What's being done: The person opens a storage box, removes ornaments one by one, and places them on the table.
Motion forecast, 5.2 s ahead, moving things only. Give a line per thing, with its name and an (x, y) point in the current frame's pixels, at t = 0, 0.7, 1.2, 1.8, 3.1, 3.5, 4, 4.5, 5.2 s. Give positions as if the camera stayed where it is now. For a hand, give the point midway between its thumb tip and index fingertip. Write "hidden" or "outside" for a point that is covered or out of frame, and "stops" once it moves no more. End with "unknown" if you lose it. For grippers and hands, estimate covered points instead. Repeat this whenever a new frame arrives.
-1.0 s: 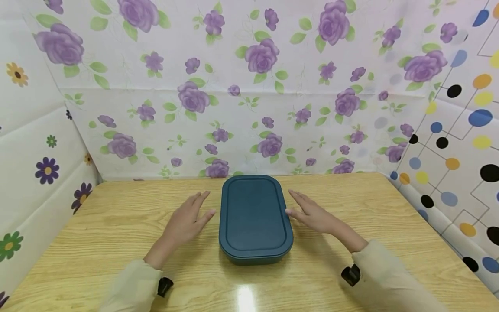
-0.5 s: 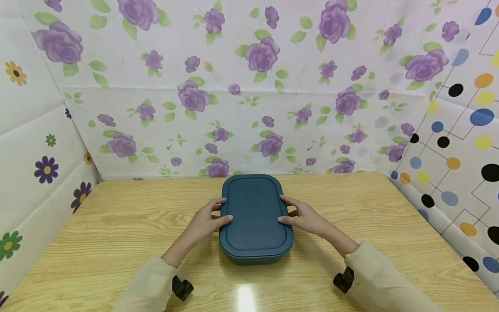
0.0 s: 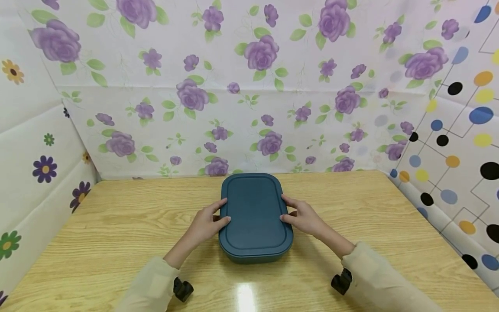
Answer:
dark teal box lid: (254, 212) (254, 212) (253, 206) (217, 210) (157, 241) (159, 234) stops
left hand: (227, 206) (227, 205) (224, 203) (187, 203) (133, 231) (133, 229) (142, 220) (179, 212) (222, 208)
right hand: (277, 204) (277, 203) (276, 198) (243, 200) (185, 231) (186, 235) (179, 240) (213, 216) (230, 225)

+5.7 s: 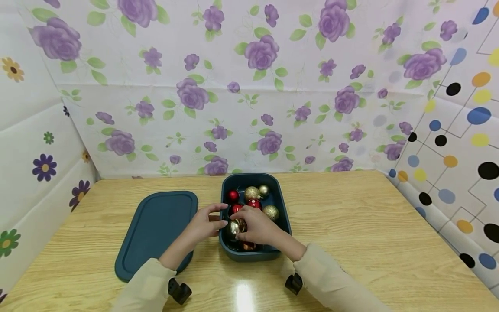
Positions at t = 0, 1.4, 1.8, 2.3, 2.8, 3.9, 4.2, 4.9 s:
large shiny gold ornament: (237, 228) (286, 183) (303, 185) stops
right hand: (231, 225) (286, 181) (301, 180) (303, 182) (304, 182) (278, 191) (261, 208) (250, 224)

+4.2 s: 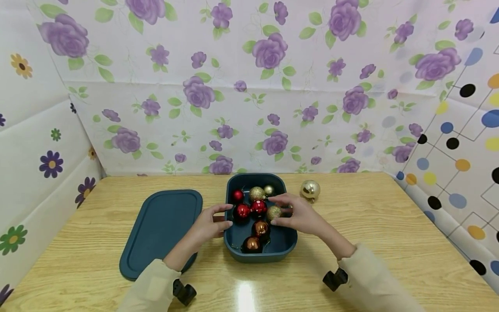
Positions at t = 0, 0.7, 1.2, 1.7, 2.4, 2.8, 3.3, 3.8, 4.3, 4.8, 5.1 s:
shiny copper ornament: (260, 229) (260, 229) (261, 228) (261, 228) (287, 201) (314, 190) (329, 192) stops
right hand: (267, 209) (255, 225) (256, 226) (255, 225) (284, 199) (311, 189) (326, 188) (326, 190) (324, 190) (326, 186) (318, 185)

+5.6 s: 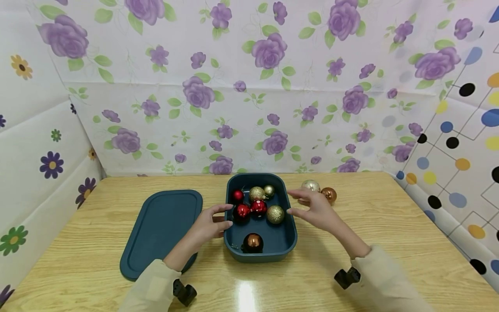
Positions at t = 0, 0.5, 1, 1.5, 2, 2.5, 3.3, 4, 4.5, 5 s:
shiny copper ornament: (253, 242) (253, 242) (253, 241) (253, 241) (263, 225) (298, 200) (347, 193) (348, 202) (344, 200) (346, 198)
right hand: (283, 200) (254, 226) (247, 238) (247, 239) (258, 222) (295, 197) (343, 188) (344, 196) (338, 194) (331, 184)

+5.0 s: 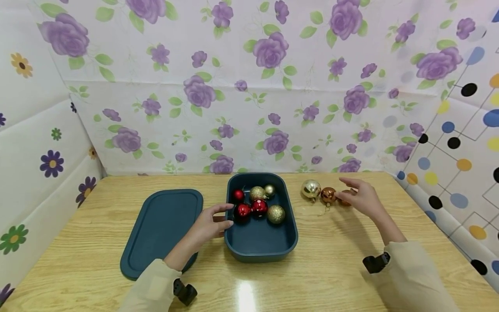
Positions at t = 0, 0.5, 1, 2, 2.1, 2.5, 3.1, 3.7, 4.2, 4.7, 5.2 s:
shiny red ornament: (260, 207) (260, 207) (260, 207) (260, 206) (260, 207) (259, 204) (286, 192) (325, 205) (330, 211) stops
right hand: (332, 184) (292, 187) (261, 196) (252, 203) (252, 203) (253, 202) (283, 189) (322, 201) (326, 207) (326, 206) (320, 197)

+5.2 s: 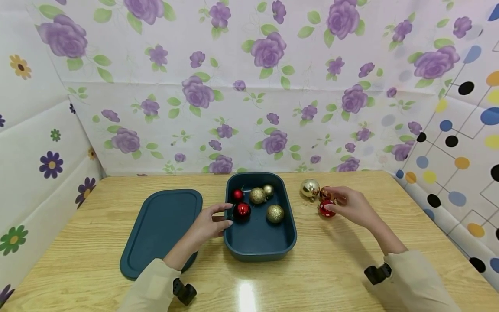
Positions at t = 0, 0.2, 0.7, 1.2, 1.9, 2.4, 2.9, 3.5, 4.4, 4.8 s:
gold glitter ornament: (274, 214) (274, 214) (274, 214) (275, 213) (274, 213) (280, 204) (305, 193) (343, 199) (346, 212) (345, 212)
right hand: (319, 196) (310, 194) (275, 198) (264, 207) (267, 209) (275, 203) (303, 189) (340, 193) (344, 207) (343, 207)

